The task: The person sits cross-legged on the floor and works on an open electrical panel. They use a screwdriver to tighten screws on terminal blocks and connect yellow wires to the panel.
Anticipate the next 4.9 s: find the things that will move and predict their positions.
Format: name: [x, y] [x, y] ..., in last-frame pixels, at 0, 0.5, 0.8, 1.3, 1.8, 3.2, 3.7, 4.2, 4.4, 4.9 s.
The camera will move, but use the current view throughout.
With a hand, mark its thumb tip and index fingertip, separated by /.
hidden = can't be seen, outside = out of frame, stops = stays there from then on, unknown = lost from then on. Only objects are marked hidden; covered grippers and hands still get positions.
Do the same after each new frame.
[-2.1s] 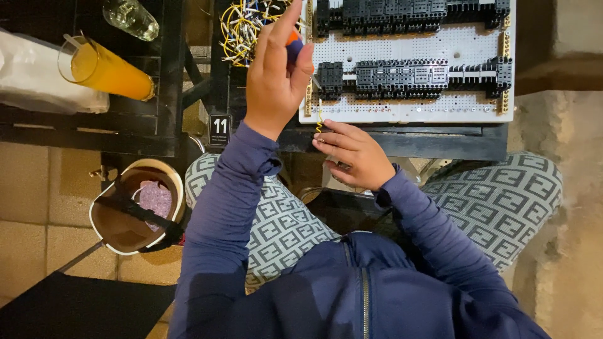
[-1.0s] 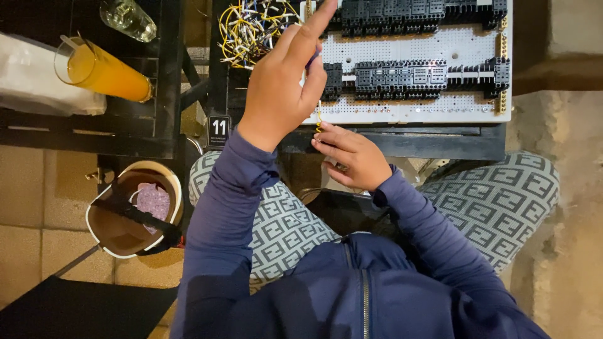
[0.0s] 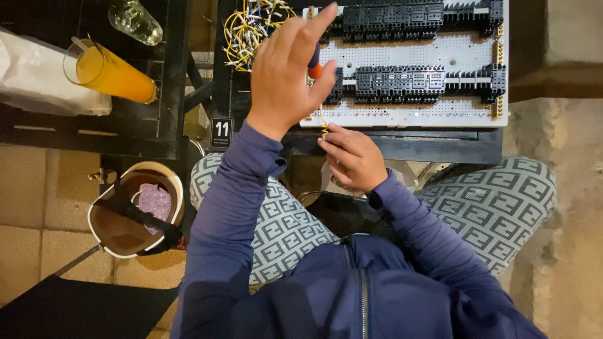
orange and blue screwdriver: [315, 67] [316, 60] [320, 70] [312, 66] [318, 61] [310, 61] [311, 69] [311, 77] [312, 80] [299, 96]
short yellow wire with white ends: [324, 129] [317, 129] [328, 126] [313, 131] [325, 127] [322, 124] [325, 132] [325, 133] [322, 141] [355, 116]
left hand: [331, 58]/[331, 13] [319, 60]/[335, 16] [354, 63]/[340, 29] [333, 46]/outside [326, 51]/[332, 18] [331, 61]/[319, 25] [322, 55]/[316, 55] [332, 57]/[317, 44] [340, 63]/[304, 7] [331, 83]/[314, 102]
right hand: [328, 156]/[319, 143] [313, 165]/[308, 144] [328, 151]/[326, 141] [316, 152]/[313, 152] [329, 138]/[329, 127] [321, 117]/[330, 134] [322, 120]/[329, 133] [322, 119]/[329, 132] [322, 125]/[329, 137] [359, 120]/[353, 115]

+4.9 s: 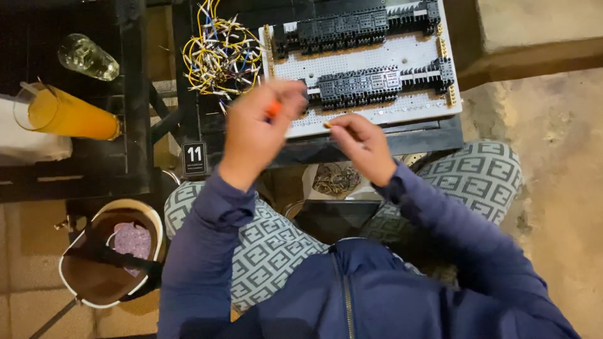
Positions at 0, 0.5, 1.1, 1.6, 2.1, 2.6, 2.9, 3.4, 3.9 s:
orange and blue screwdriver: [271, 112] [290, 141] [311, 173] [334, 163] [316, 149] [301, 186] [293, 164] [325, 176] [356, 169]
short yellow wire with white ends: [329, 125] [385, 126] [393, 137] [358, 154] [363, 149] [379, 147] [363, 116] [391, 109] [491, 77]
left hand: [300, 97]/[286, 116] [367, 129]/[365, 127] [354, 139]/[350, 152] [354, 150]/[344, 162] [344, 145]/[343, 151] [342, 157]/[335, 167] [317, 120]/[311, 133] [357, 134]/[357, 140] [369, 149]/[384, 122]
right hand: [333, 128]/[327, 124] [376, 127]/[385, 117] [441, 139]/[463, 143] [362, 153]/[358, 155] [367, 155]/[362, 153] [415, 120]/[421, 130] [432, 120]/[430, 119] [420, 113]/[401, 97] [513, 35]/[505, 20]

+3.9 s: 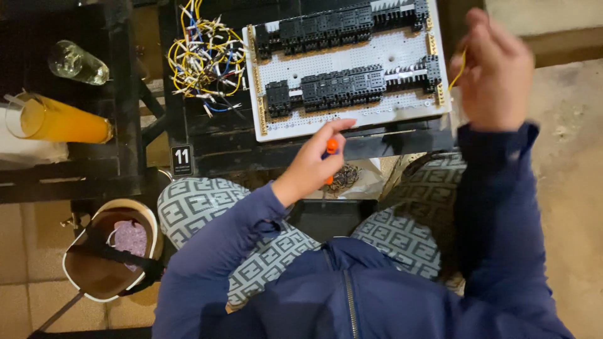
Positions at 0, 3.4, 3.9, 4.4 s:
left hand: [341, 151]/[355, 123] outside/[387, 2] unknown
right hand: [475, 28]/[470, 11] [424, 52]/[426, 54] [422, 50]/[426, 53] [421, 47]/[432, 55]

